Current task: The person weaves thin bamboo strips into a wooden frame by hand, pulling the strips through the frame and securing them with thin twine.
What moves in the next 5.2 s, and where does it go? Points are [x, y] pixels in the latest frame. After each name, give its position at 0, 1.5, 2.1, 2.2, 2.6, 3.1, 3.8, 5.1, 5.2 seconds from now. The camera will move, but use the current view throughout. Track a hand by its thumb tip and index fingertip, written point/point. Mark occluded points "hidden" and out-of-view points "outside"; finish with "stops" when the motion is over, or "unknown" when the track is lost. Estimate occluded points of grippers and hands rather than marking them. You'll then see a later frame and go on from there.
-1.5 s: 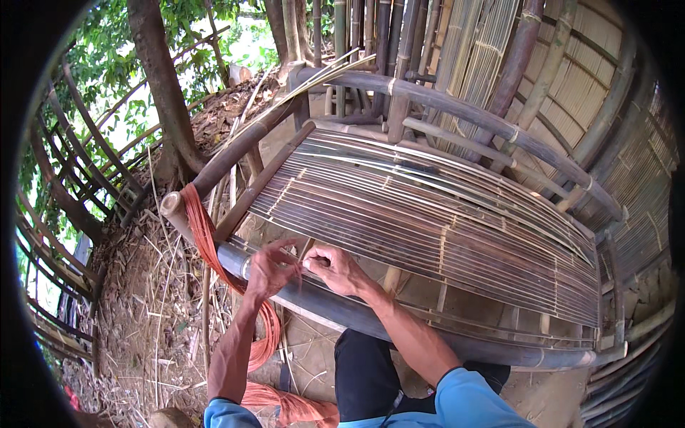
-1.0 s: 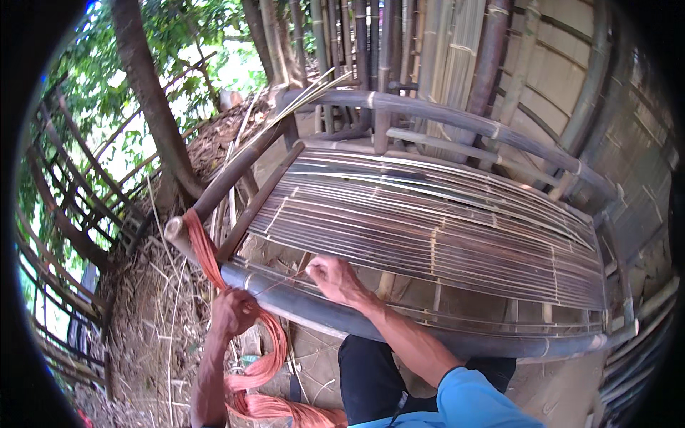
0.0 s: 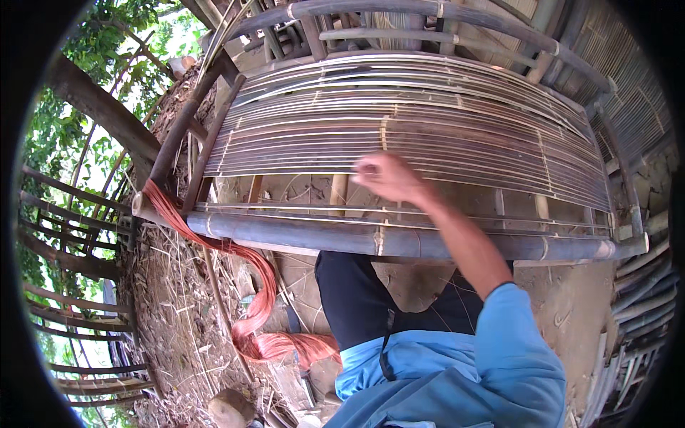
thin orange twine strand: [439, 312] [457, 305] [363, 290] [364, 293] [369, 293] [385, 262] [340, 210] [355, 244] [369, 270]
long thin bamboo strip: [385, 210] [389, 203] [384, 198] [383, 196] [386, 192] [383, 199] stops
left hand: [162, 405]/[159, 409] [149, 284]/[162, 296] [301, 206]/[303, 195] [343, 201]/[340, 183] [381, 204]/[367, 178] [381, 209]/[383, 177] [227, 229]/[231, 220] [131, 393]/[115, 382] [163, 360]/[144, 339]
right hand: [353, 182]/[356, 175] [438, 217]/[443, 219] [406, 210]/[408, 214] [402, 212]/[401, 216] [400, 215]/[404, 213] [431, 206]/[423, 212] [434, 189]/[429, 190] [422, 182]/[417, 187] [416, 188]/[412, 193]

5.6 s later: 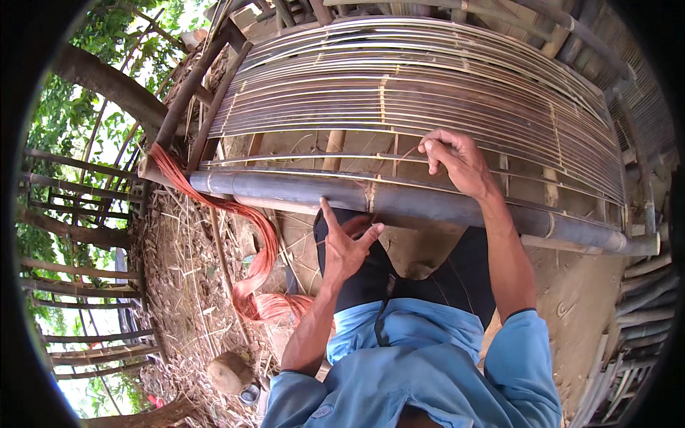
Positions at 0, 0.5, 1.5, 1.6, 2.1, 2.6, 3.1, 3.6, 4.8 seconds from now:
thin orange twine strand: [369, 198] [331, 240] [366, 227] [365, 233] [369, 249] [343, 216] [322, 186] [325, 196] [397, 162]
long thin bamboo strip: [380, 156] [380, 156] [380, 156] [380, 156] [380, 156] [385, 163] [382, 177] stops
left hand: [374, 227]/[331, 201] [244, 309]/[237, 305] [340, 270]/[342, 296] [348, 274]/[343, 300] [360, 281]/[343, 296] [254, 269]/[260, 287] [199, 146]/[213, 124] [382, 158]/[385, 157] [137, 257]/[135, 247]
right hand: [426, 142]/[419, 151] [426, 177]/[434, 182] [409, 188]/[415, 185] [392, 195]/[398, 188] [372, 241]/[401, 233] [455, 170]/[463, 161] [433, 165]/[434, 160] [407, 170]/[402, 165] [450, 117]/[450, 122]

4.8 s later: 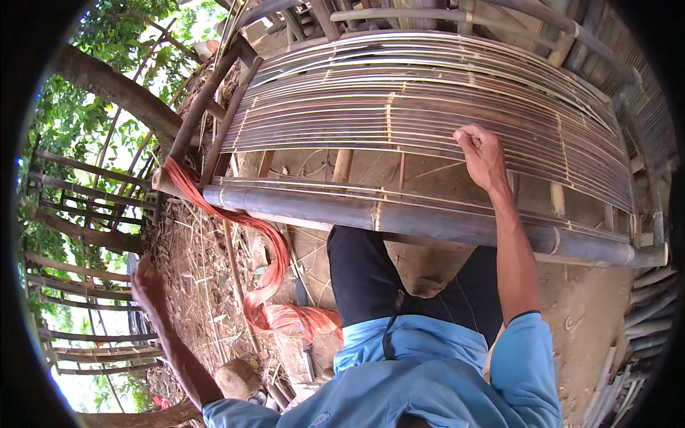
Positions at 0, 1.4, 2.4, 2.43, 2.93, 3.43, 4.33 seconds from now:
thin orange twine strand: [401, 182] [459, 268] [510, 280] [509, 280] [511, 278] [512, 201] [430, 248]
long thin bamboo strip: [383, 189] [383, 189] [461, 183] [461, 183] [560, 184] stops
left hand: [149, 267]/[147, 258] [439, 190]/[434, 205] [480, 200]/[481, 180] [481, 199]/[482, 179] [482, 199]/[483, 175] [482, 201]/[490, 172] [286, 233]/[277, 232]
right hand: [454, 135]/[454, 140] [552, 230]/[555, 227] [516, 210]/[516, 212] [513, 210]/[513, 212] [521, 207]/[521, 209] [548, 200]/[540, 201] [543, 190]/[543, 187]

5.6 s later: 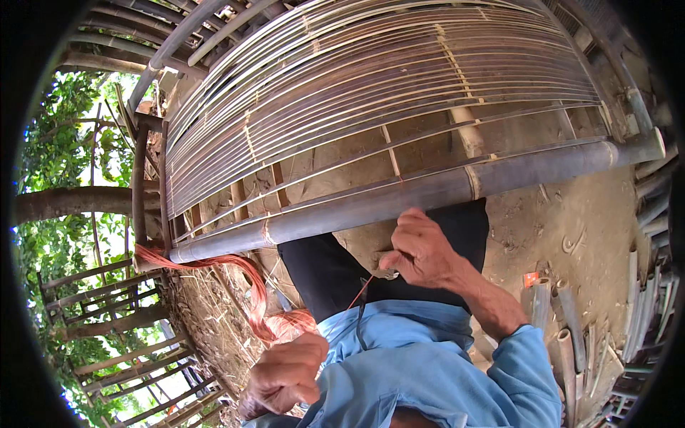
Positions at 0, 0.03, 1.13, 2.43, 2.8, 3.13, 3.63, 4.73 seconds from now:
thin orange twine strand: [364, 289] [366, 289] [292, 247] [392, 150] [308, 262] [304, 275] [298, 280] [354, 212]
long thin bamboo strip: [316, 174] [316, 174] [316, 174] [316, 174] [316, 174] [316, 174] [316, 174] [505, 147]
left hand: [316, 404]/[311, 394] [318, 411]/[312, 400] [365, 153]/[368, 146] [172, 315]/[166, 308] [230, 391]/[213, 379] [226, 245]/[219, 228] [243, 199]/[244, 196] [483, 150]/[479, 145]
right hand: [377, 271]/[406, 255] [375, 275]/[404, 260] [404, 148]/[409, 146] [422, 115]/[425, 119] [411, 134]/[408, 122] [429, 161]/[429, 154] [473, 227]/[476, 221] [578, 129]/[581, 133]

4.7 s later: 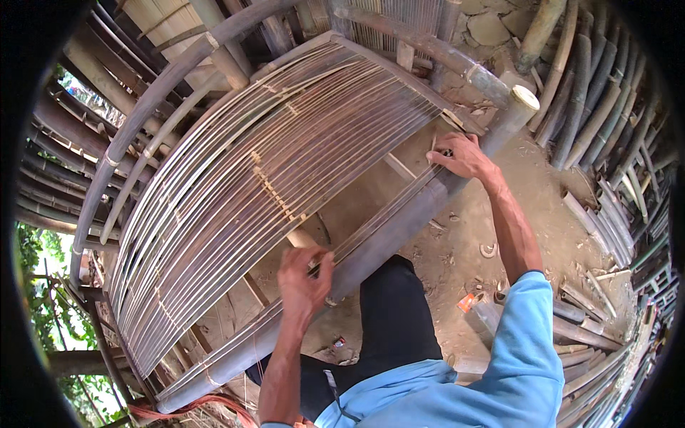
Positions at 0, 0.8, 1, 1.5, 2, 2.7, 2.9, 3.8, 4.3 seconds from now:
thin orange twine strand: [241, 358] [401, 204] [382, 215] [360, 232] [410, 254] [418, 286] [425, 284] [420, 305] [408, 280]
long thin bamboo strip: [340, 246] [368, 230] [363, 236] [322, 230] stops
left hand: [325, 258]/[320, 255] [395, 187]/[394, 194] [369, 189]/[371, 196] [333, 236]/[329, 244] [423, 236]/[409, 238] [288, 300]/[292, 315] [261, 304]/[277, 321] [211, 337]/[232, 350] [141, 256]/[147, 232]
right hand: [430, 158]/[439, 154] [427, 160]/[439, 159] [431, 168]/[442, 164] [431, 158]/[441, 143] [407, 260]/[406, 255] [430, 176]/[434, 167] [425, 173]/[434, 166] [512, 218]/[514, 205] [431, 167]/[428, 164]

